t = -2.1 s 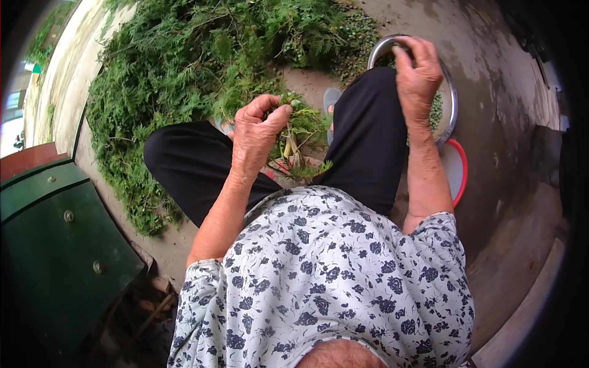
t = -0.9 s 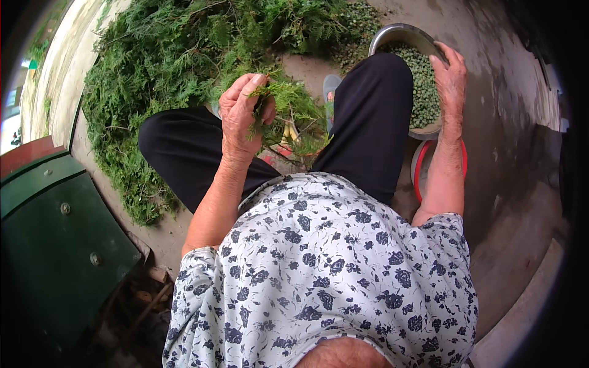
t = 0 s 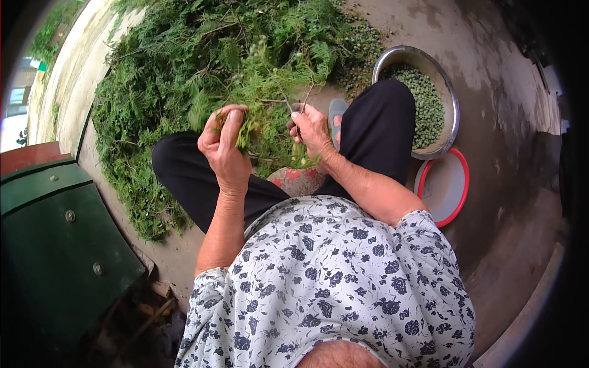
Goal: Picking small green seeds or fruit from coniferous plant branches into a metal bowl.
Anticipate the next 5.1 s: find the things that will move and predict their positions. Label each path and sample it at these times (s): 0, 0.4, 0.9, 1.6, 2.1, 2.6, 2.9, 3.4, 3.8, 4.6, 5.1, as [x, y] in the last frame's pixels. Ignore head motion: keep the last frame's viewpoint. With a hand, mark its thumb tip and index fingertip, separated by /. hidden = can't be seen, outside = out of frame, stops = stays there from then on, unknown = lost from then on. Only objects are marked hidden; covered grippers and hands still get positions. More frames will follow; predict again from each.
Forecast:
small green conifer sprig: [250, 124] [214, 139] hidden hidden hidden hidden hidden hidden hidden hidden hidden
thin leafy conifer branch: [274, 92] [281, 82] [273, 104] [285, 132] [280, 124] [286, 125] [296, 112] [283, 176] hidden hidden hidden
large forked conifer branch with green cones: hidden hidden hidden hidden hidden hidden hidden [280, 109] [296, 77] stops
left hand: [237, 119]/[233, 101] [281, 71]/[281, 66] [265, 74]/[265, 72] [288, 111]/[288, 114] [271, 105]/[271, 107] [275, 97]/[276, 100] [308, 114]/[310, 117] [370, 169]/[367, 155] [316, 146]/[308, 118] [253, 93]/[262, 86] [232, 93]/[241, 89]
right hand: [295, 114]/[291, 112] [293, 119]/[294, 103] [281, 147]/[277, 131] [286, 102]/[290, 93] [314, 83]/[307, 87] [411, 60]/[421, 53] [304, 105]/[306, 104] [299, 119]/[302, 130] [300, 115]/[301, 100] [301, 116]/[299, 100] [301, 118]/[300, 106]

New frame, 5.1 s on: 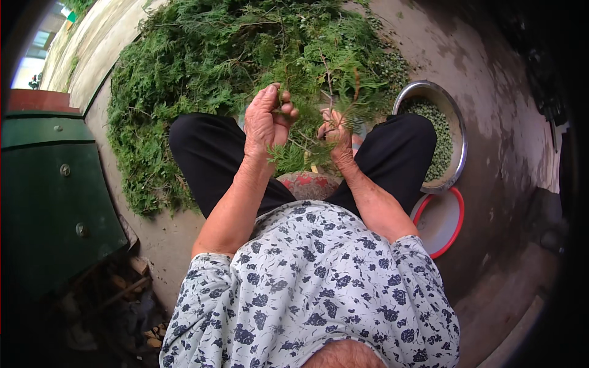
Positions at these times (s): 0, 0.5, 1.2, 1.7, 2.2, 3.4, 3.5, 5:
large forked conifer branch with green cones: [327, 90] [321, 92] [338, 79] [338, 79] [330, 74] [293, 82] [290, 81] [300, 126]
left hand: [267, 88]/[276, 86] [261, 80]/[270, 78] [220, 87]/[229, 81] [334, 119]/[336, 98] [283, 96]/[282, 85] [262, 47]/[260, 47] [259, 48]/[258, 48] [285, 90]/[285, 87]
right hand: [318, 127]/[319, 116] [325, 121]/[317, 117] [347, 96]/[333, 98] [348, 98]/[334, 99] [339, 98]/[324, 104] [310, 119]/[294, 128] [320, 118]/[303, 124] [301, 89]/[293, 80]

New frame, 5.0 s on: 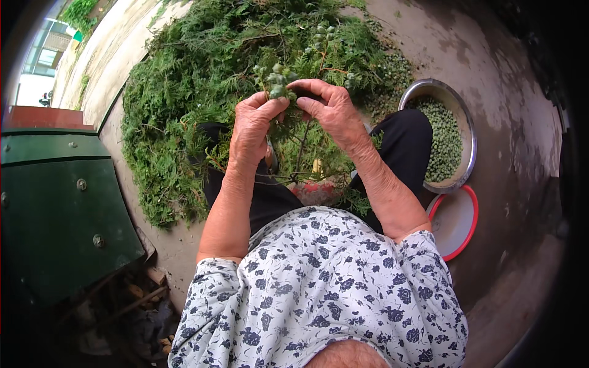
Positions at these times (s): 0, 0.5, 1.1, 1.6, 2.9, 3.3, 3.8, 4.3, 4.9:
large forked conifer branch with green cones: [302, 133] [305, 135] [301, 133] [282, 126] [288, 123] [294, 120] [303, 116] [312, 113] [299, 124]
left hand: [286, 100]/[286, 97] [295, 102]/[294, 99] [287, 101]/[287, 100] [283, 104]/[281, 107] [283, 104]/[287, 105] [290, 101]/[292, 104] [304, 93]/[306, 95] [315, 97]/[324, 101] [299, 108]/[294, 102]
right hand: [300, 98]/[292, 90] [301, 103]/[296, 95] [320, 91]/[312, 85] [308, 102]/[302, 95] [353, 87]/[345, 84] [468, 102]/[466, 95] [325, 120]/[321, 111] [320, 121]/[316, 106] [349, 116]/[353, 107]

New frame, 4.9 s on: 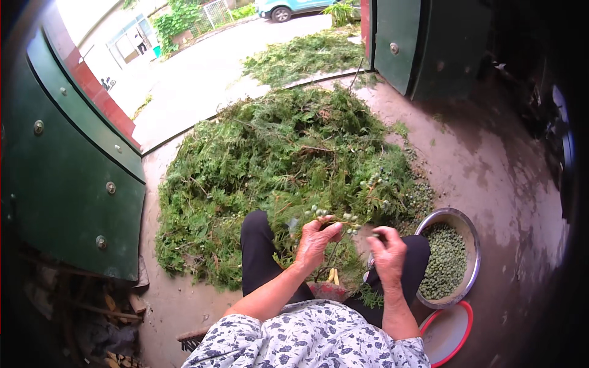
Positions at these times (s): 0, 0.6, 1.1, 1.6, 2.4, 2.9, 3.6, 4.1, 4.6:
large forked conifer branch with green cones: [336, 237] [331, 228] [293, 223] [303, 161] [293, 162] [290, 152] [303, 142] [305, 142] [308, 142]
handful of small green cones: hidden hidden hidden hidden hidden hidden [329, 151] [338, 142] [336, 140]
left hand: [339, 225]/[337, 219] [340, 210]/[340, 210] [319, 218]/[330, 188] [331, 155]/[331, 156] [326, 153]/[327, 155] [323, 148]/[324, 153] [324, 143]/[319, 148] stops
right hand: [374, 239]/[378, 233] [379, 216]/[383, 199] [224, 18]/outside [336, 139]/[334, 133] [328, 148]/[326, 146] [329, 145]/[326, 141] [329, 140]/[329, 138] [341, 132]/[335, 135] [326, 137]/[329, 135]

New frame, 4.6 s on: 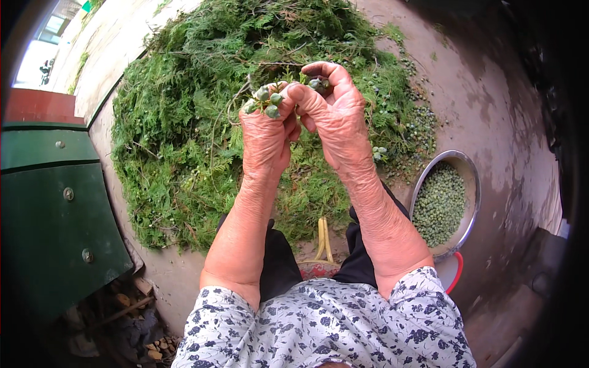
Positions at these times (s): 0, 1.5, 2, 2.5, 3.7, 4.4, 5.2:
large forked conifer branch with green cones: [260, 94] [269, 84] [253, 90] [244, 97] [249, 85] [272, 81] [289, 89]
handful of small green cones: [319, 85] [332, 92] [312, 94] [300, 105] [319, 94] [336, 98] hidden
left hand: [291, 88]/[289, 96] [303, 96]/[288, 105] [296, 101]/[296, 110] [299, 109]/[294, 99] [290, 97]/[288, 92] [281, 95]/[281, 89] [241, 78]/[258, 74]
right hand: [297, 84]/[304, 71] [336, 68]/[330, 71] [291, 94]/[286, 83] [277, 116]/[279, 95] [302, 91]/[307, 81] [335, 74]/[328, 72] [483, 206]/[485, 200]

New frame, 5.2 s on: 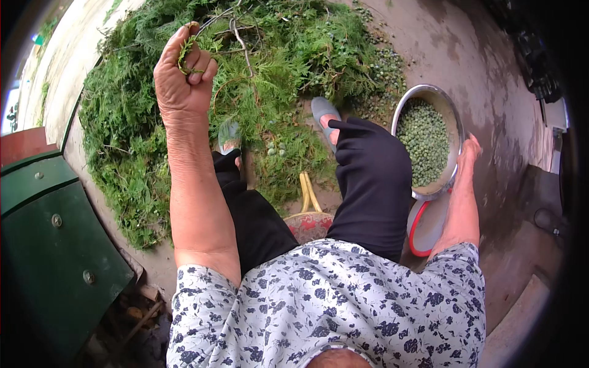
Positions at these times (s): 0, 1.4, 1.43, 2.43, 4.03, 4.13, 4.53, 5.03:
large forked conifer branch with green cones: [225, 32] [179, 50] [178, 51] [174, 46] [206, 49] [203, 45] [250, 63] [259, 47]
left hand: [177, 33]/[193, 26] [186, 54]/[192, 52] [186, 54]/[192, 52] [191, 55]/[195, 53] [169, 49]/[176, 43] [154, 48]/[168, 44] [164, 45]/[161, 34] [246, 57]/[249, 30]
right hand: [466, 134]/[467, 128] [307, 37]/[307, 40] [308, 34]/[309, 37] [315, 22]/[315, 31] [246, 94]/[242, 94] [241, 88]/[236, 87] [255, 57]/[245, 50] [259, 41]/[250, 35]

